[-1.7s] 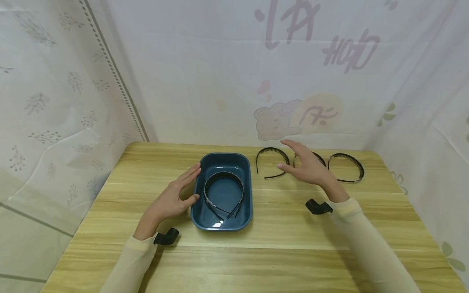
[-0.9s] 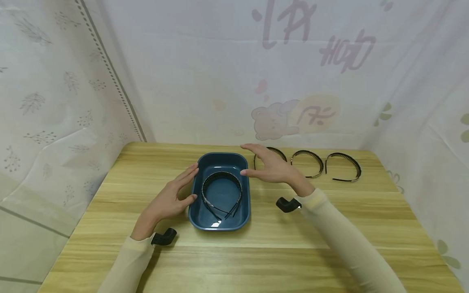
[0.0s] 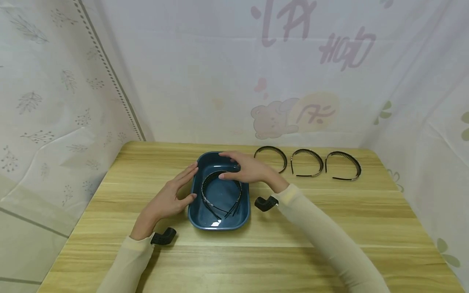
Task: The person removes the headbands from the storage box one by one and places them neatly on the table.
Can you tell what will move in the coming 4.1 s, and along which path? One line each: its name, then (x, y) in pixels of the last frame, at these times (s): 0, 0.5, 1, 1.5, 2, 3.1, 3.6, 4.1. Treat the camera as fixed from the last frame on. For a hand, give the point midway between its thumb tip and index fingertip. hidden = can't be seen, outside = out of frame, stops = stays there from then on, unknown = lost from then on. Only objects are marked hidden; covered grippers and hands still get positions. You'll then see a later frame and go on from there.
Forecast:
black toothed headband with light trim: (221, 192) (221, 192) (221, 192) (221, 192) (220, 190) (226, 179) (237, 176) (253, 172)
right hand: (213, 165) (208, 169) (207, 172) (209, 173) (209, 171) (225, 159) (239, 157) (258, 156)

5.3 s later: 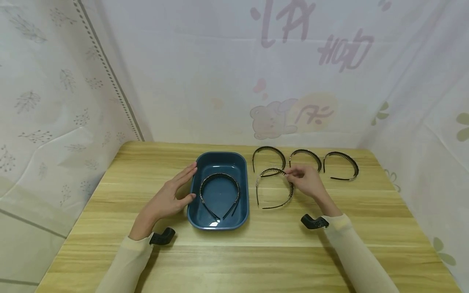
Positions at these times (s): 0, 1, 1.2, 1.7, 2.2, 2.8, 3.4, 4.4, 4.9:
right hand: (281, 176) (284, 183) (283, 180) (277, 173) (268, 169) (258, 167) (244, 166) (220, 168) (209, 169)

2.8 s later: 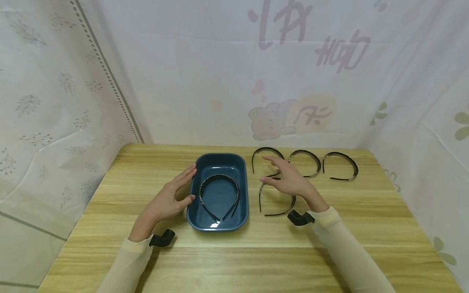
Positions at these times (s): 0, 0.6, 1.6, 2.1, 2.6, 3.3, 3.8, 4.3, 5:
right hand: (257, 168) (243, 167) (219, 169) (208, 170) (203, 172) (204, 179) (204, 178) (204, 174) (213, 167)

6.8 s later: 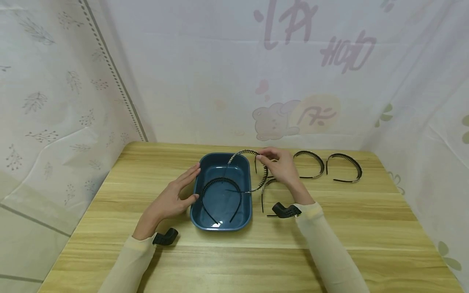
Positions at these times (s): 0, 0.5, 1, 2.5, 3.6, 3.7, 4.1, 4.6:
black toothed headband with beige decorations: (246, 172) (257, 168) (269, 167) (304, 172) (319, 187) (320, 189) (321, 193) (324, 197)
right hand: (252, 155) (264, 154) (276, 153) (312, 162) (328, 177) (329, 179) (329, 184) (331, 187)

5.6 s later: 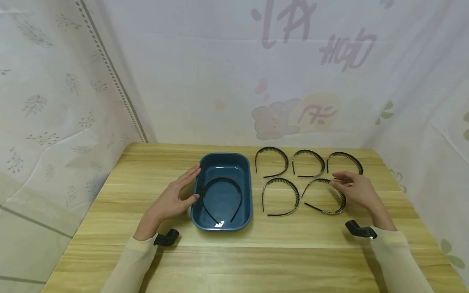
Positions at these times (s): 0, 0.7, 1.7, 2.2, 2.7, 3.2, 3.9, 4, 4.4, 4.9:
right hand: (328, 180) (313, 175) (292, 173) (281, 172) (269, 172) (260, 172) (248, 168) (246, 168) (238, 167) (229, 166)

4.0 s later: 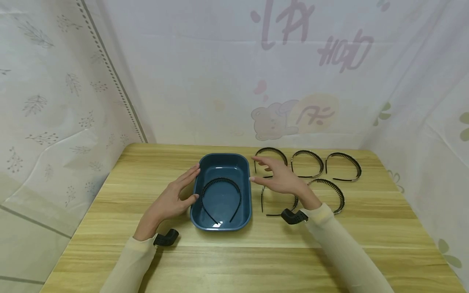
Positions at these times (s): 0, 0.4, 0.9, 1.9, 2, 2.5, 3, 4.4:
right hand: (245, 168) (237, 167) (228, 166) (209, 173) (209, 173) (207, 177) (208, 181) (216, 170)

